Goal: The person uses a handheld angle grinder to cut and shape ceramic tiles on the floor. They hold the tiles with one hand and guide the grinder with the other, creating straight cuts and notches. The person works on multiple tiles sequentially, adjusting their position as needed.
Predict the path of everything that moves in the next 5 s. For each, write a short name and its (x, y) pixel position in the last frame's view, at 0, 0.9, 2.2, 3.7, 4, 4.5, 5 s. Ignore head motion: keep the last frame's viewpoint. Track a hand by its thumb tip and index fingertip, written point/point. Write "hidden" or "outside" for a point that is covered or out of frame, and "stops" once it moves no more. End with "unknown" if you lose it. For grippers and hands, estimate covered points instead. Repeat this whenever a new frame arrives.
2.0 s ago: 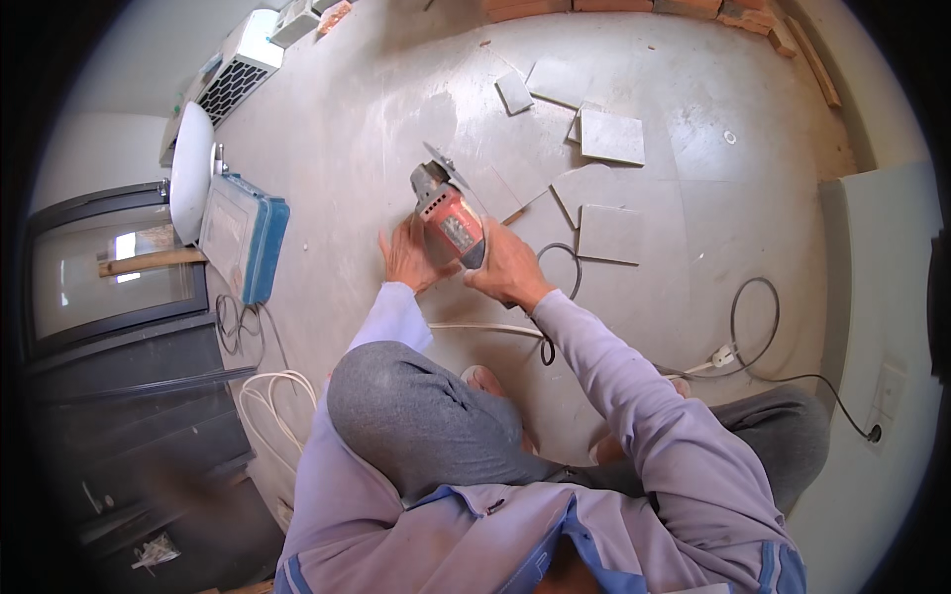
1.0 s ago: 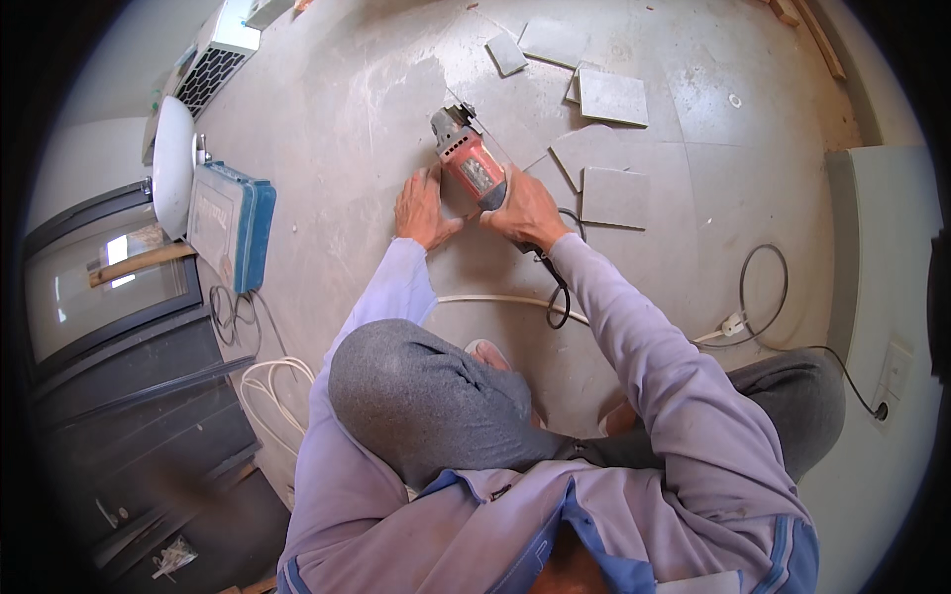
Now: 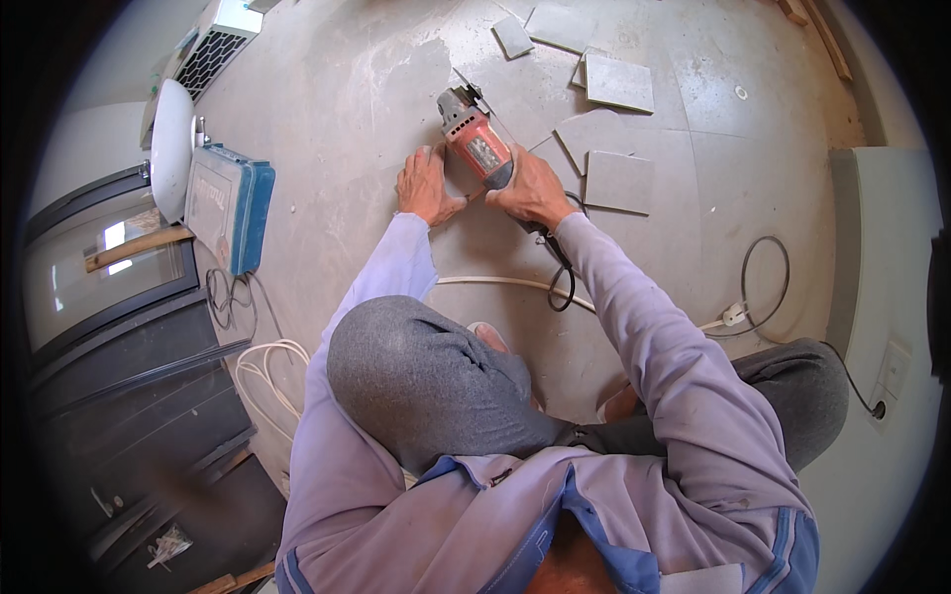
red angle grinder: (480, 146) (479, 145) (477, 144) (490, 156) (493, 160) (498, 165) (500, 170)
right hand: (493, 195)/(503, 157) (491, 197)/(501, 154) (489, 197)/(503, 158) (500, 212)/(514, 168) (503, 216)/(514, 171) (506, 220)/(521, 177) (510, 224)/(526, 187)

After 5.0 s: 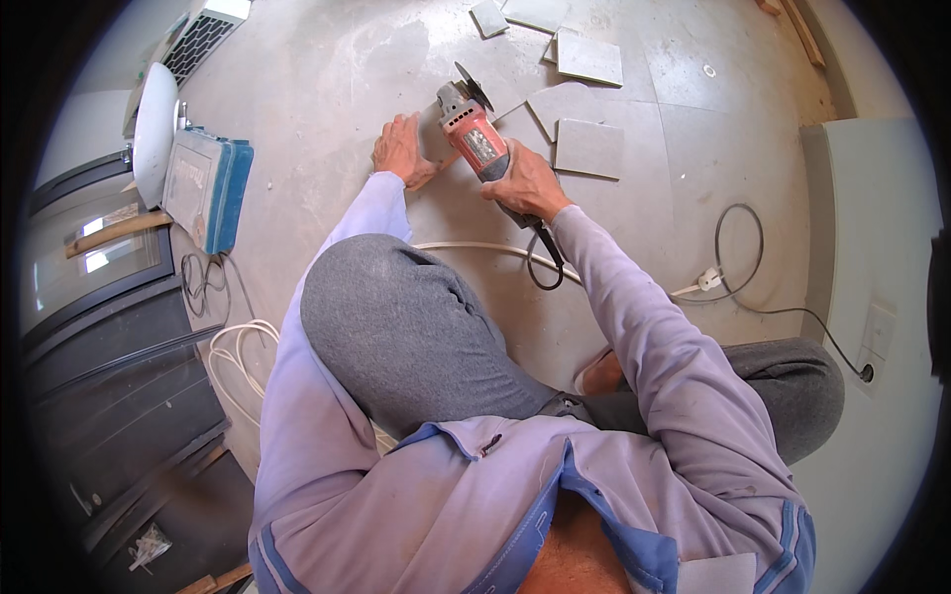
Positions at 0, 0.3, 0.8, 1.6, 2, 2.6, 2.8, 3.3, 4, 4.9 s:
red angle grinder: (475, 140) (477, 141) (482, 148) (487, 153) (489, 157) (485, 154) (481, 148) (474, 141) (458, 126) (451, 118)
right hand: (485, 190)/(500, 157) (488, 194)/(503, 161) (492, 200)/(506, 164) (497, 205)/(514, 173) (499, 209)/(514, 177) (497, 207)/(512, 174) (494, 200)/(510, 168) (487, 194)/(504, 166) (468, 174)/(484, 149) (459, 167)/(482, 141)

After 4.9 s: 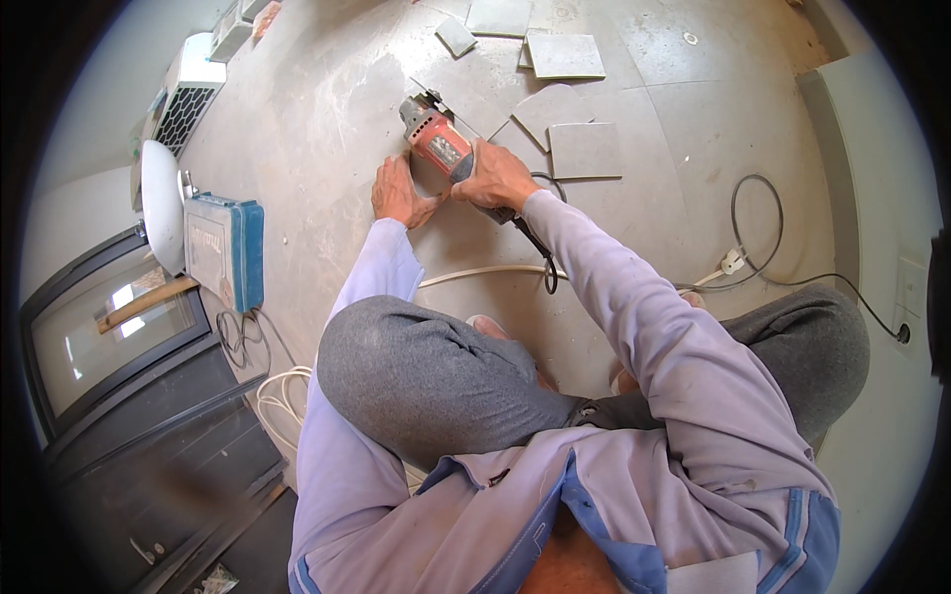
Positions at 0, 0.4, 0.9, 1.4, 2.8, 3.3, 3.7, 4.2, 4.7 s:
red angle grinder: (441, 146) (443, 144) (446, 145) (444, 143) (453, 151) (453, 150) (456, 152) (449, 147) (458, 157)
right hand: (460, 193)/(478, 162) (460, 190)/(480, 159) (464, 196)/(484, 164) (461, 195)/(483, 161) (473, 200)/(487, 169) (473, 200)/(487, 168) (474, 203)/(488, 169) (471, 197)/(485, 168) (479, 208)/(494, 174)

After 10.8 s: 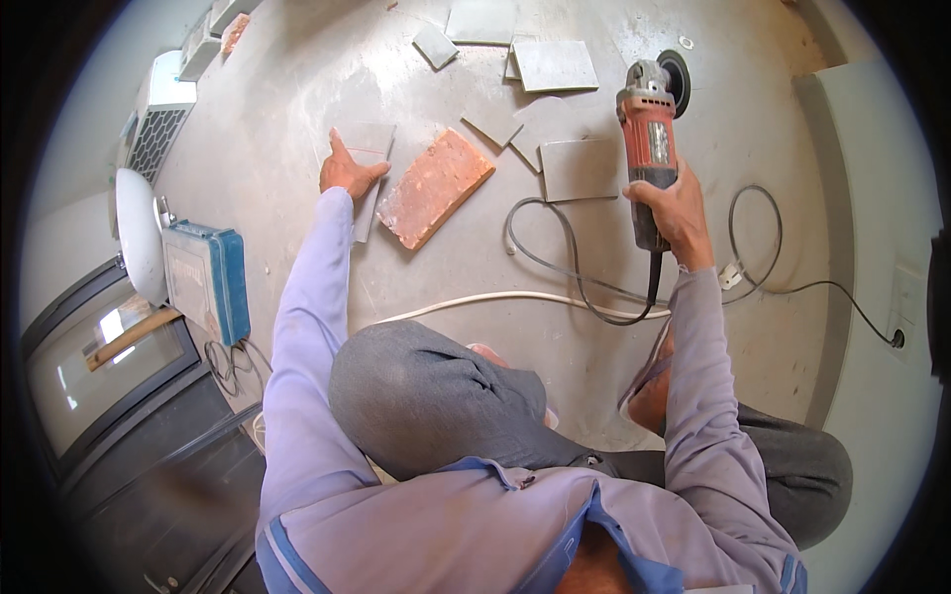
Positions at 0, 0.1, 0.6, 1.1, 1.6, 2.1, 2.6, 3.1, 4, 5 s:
red angle grinder: (649, 143) (650, 151) (649, 148) (556, 129) (470, 165) (445, 163) stops
small grey tile piece: (495, 125) (495, 125) (498, 130) (461, 153) (469, 150) (475, 147) stops
left hand: (391, 171)/(333, 132) (398, 170)/(341, 131) (487, 120)/(498, 110) (464, 160)/(457, 162) (461, 202)/(448, 164) (451, 191)/(447, 171) stops
right hand: (633, 190)/(647, 166) (634, 196)/(648, 172) (631, 197)/(647, 170) (554, 187)/(572, 142) (486, 224)/(503, 179) (463, 217)/(481, 182) (468, 215)/(487, 183) (467, 215)/(486, 176) (469, 217)/(488, 182) (467, 217)/(487, 185)

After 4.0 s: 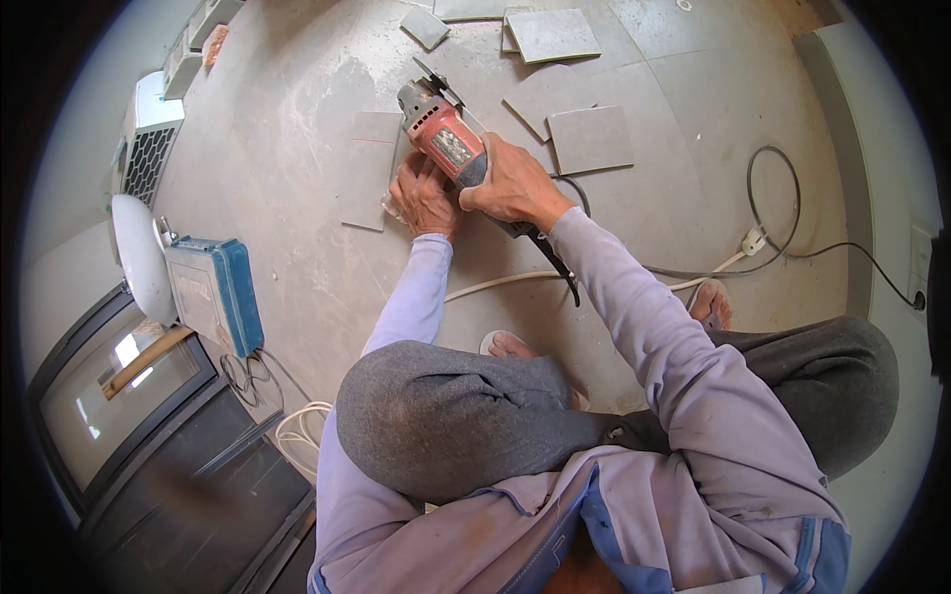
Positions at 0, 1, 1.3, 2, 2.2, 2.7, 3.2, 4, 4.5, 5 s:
red angle grinder: (447, 141) (447, 142) (446, 144) (448, 145) (449, 145) (451, 146) (453, 147) (459, 153) (464, 157) (470, 162)
small grey tile piece: (474, 125) (473, 126) (473, 127) (475, 128) (476, 128) (476, 129) (478, 129) (484, 134) (489, 138) (494, 141)
right hand: (473, 198)/(489, 160) (470, 198)/(488, 163) (468, 200)/(487, 163) (472, 202)/(490, 165) (474, 203)/(492, 166) (471, 202)/(491, 165) (474, 202)/(494, 165) (482, 209)/(499, 173) (487, 213)/(503, 177) (493, 220)/(507, 181)

